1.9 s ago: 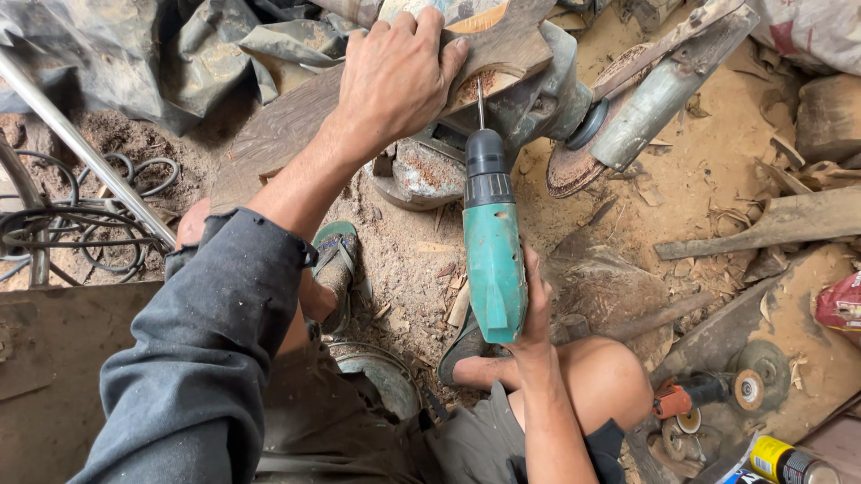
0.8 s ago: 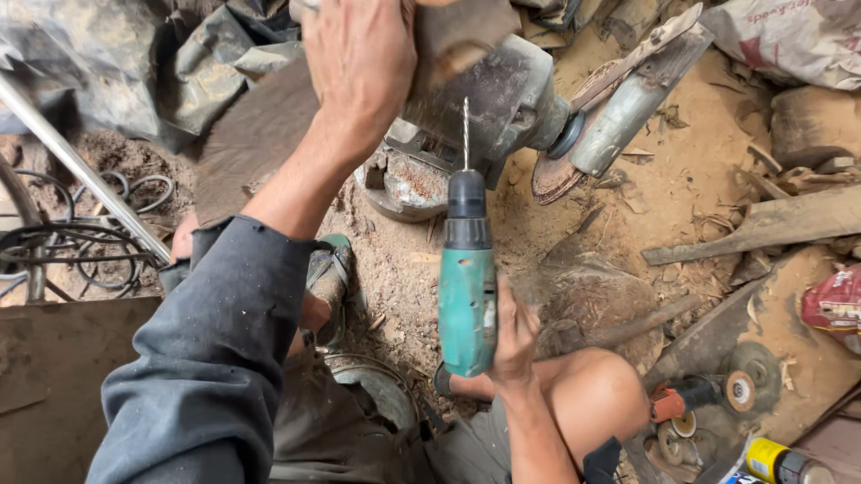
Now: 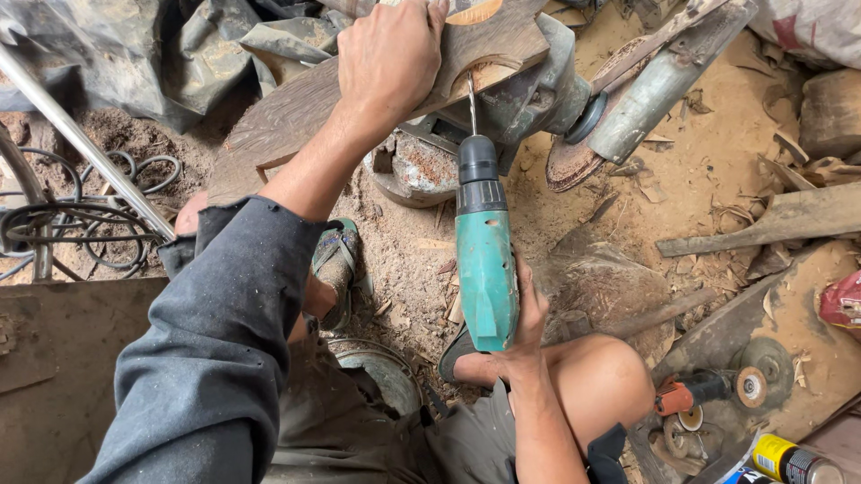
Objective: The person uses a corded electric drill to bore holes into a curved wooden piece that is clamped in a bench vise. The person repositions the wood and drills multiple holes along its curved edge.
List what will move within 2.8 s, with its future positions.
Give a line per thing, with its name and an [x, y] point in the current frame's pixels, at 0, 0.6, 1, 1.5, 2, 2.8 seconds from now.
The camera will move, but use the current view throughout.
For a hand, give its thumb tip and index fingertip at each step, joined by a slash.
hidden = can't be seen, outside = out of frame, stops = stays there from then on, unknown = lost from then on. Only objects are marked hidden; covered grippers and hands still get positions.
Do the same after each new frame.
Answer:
teal corded electric drill: [484, 246] [489, 244] [487, 242] [480, 241] [479, 220] [463, 248]
left hand: outside/[422, 20] [446, 1]/[425, 19] outside/[425, 18] [448, 5]/[427, 24] [448, 5]/[427, 22] outside/[415, 19]
right hand: [469, 286]/[514, 240] [489, 291]/[508, 253] [502, 270]/[497, 253] [493, 269]/[496, 243] [475, 260]/[492, 230] [487, 281]/[504, 245]

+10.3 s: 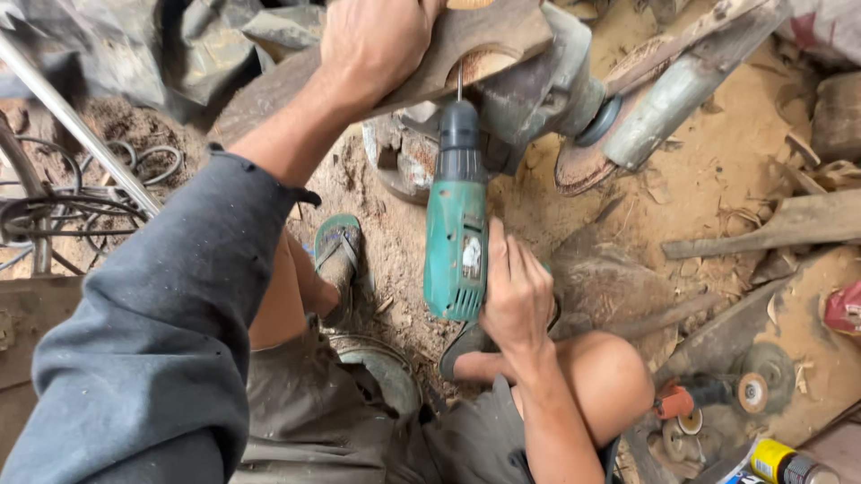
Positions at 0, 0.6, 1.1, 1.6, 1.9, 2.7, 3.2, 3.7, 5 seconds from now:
teal corded electric drill: [456, 218] [499, 251] [492, 260] [502, 261] [492, 261] [489, 260] [454, 229] [467, 203] [602, 224]
curved dark wooden piece: [383, 65] [382, 60] [386, 55] [389, 48] [387, 66] [412, 76] [409, 71] [416, 76] [396, 68]
left hand: outside/[411, 6] outside/[420, 9] outside outside outside/[399, 36] outside/[410, 40] outside/[418, 16] outside/[418, 14] outside/[405, 27]
right hand: [486, 256]/[501, 207] [495, 293]/[537, 256] [483, 297]/[530, 260] [498, 295]/[536, 266] [486, 297]/[527, 261] [484, 289]/[522, 254] [465, 254]/[489, 223] [490, 225]/[505, 195] [569, 275]/[560, 231]

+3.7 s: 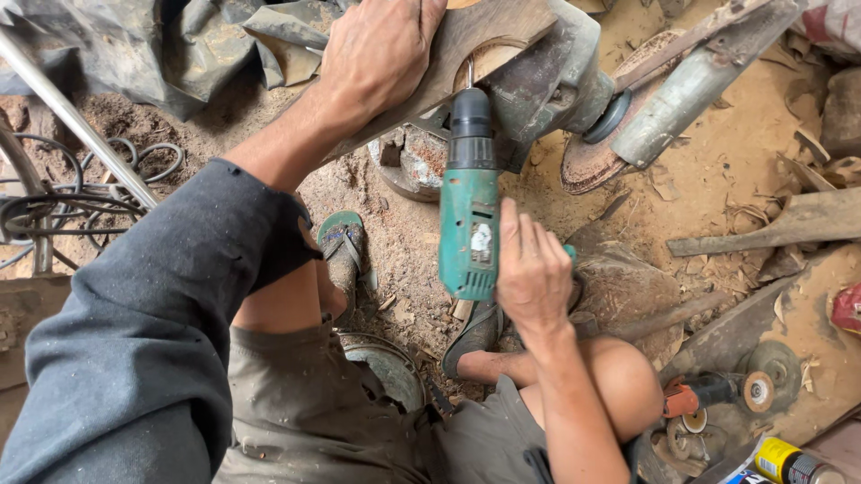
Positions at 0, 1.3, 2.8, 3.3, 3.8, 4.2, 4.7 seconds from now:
teal corded electric drill: [470, 202] [607, 224] [499, 199] [562, 226] [577, 223] [592, 204] [571, 181]
curved dark wooden piece: [417, 74] [397, 66] [412, 65] [402, 64] stops
left hand: outside/[419, 10] outside/[406, 23] outside/[406, 20] outside/[406, 29] outside/[413, 3] stops
right hand: [493, 224]/[508, 194] [573, 276]/[564, 231] [451, 243]/[458, 215] [529, 283]/[517, 240] [548, 280]/[533, 239] [576, 261]/[552, 231] [550, 240]/[530, 211]

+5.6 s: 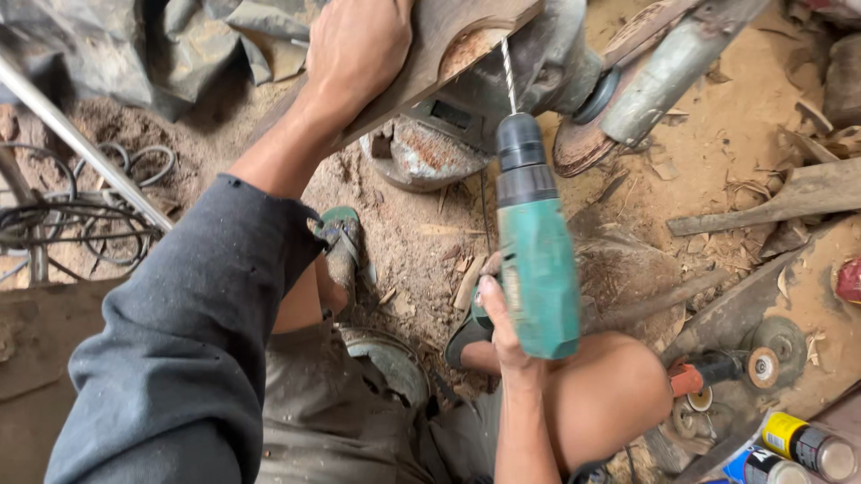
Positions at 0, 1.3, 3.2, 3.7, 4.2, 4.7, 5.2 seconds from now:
teal corded electric drill: [534, 242] [485, 230] [600, 180] [554, 202] [502, 209] [544, 198] [510, 262]
curved dark wooden piece: [397, 65] [391, 73] [372, 69] [411, 72] [414, 65] [423, 71] [407, 18]
left hand: outside/[396, 12] outside/[392, 12] outside/[392, 19] outside/[395, 14] outside/[391, 20] outside/[404, 35] unknown
right hand: [486, 288]/[505, 261] [518, 253]/[525, 219] [602, 241]/[566, 213] [519, 266]/[506, 230] [461, 264]/[464, 230] [506, 264]/[500, 223] [503, 296]/[513, 280]

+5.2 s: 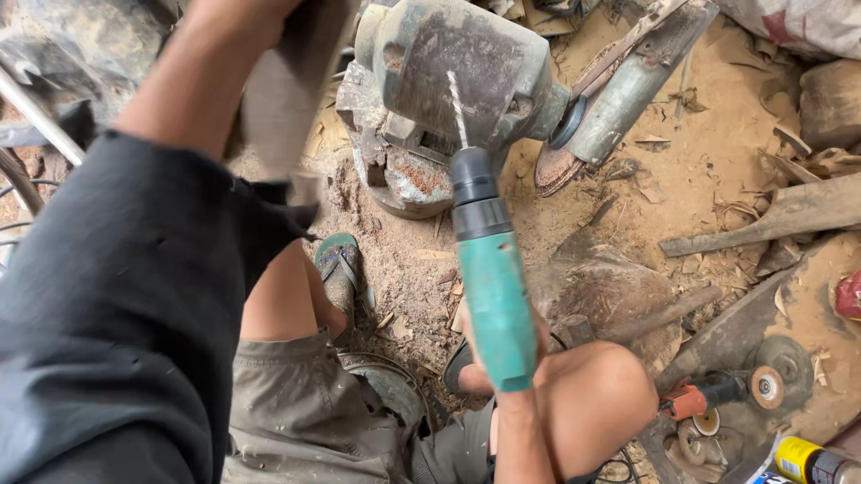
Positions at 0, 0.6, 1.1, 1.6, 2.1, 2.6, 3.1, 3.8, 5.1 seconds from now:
teal corded electric drill: [490, 269] [592, 255] [515, 189] [545, 134] [491, 216] [440, 241] [424, 241] [458, 227] [519, 205]
curved dark wooden piece: [388, 50] outside [381, 75] [409, 75] [449, 30] [449, 32] [423, 40] [469, 50] [460, 32]
right hand: [484, 302]/[492, 286] [535, 291]/[563, 266] [485, 242]/[499, 219] [506, 195]/[526, 173] [469, 272]/[500, 234] [442, 289]/[472, 242] [443, 269]/[462, 229] [486, 253]/[495, 208] [502, 250]/[487, 218]

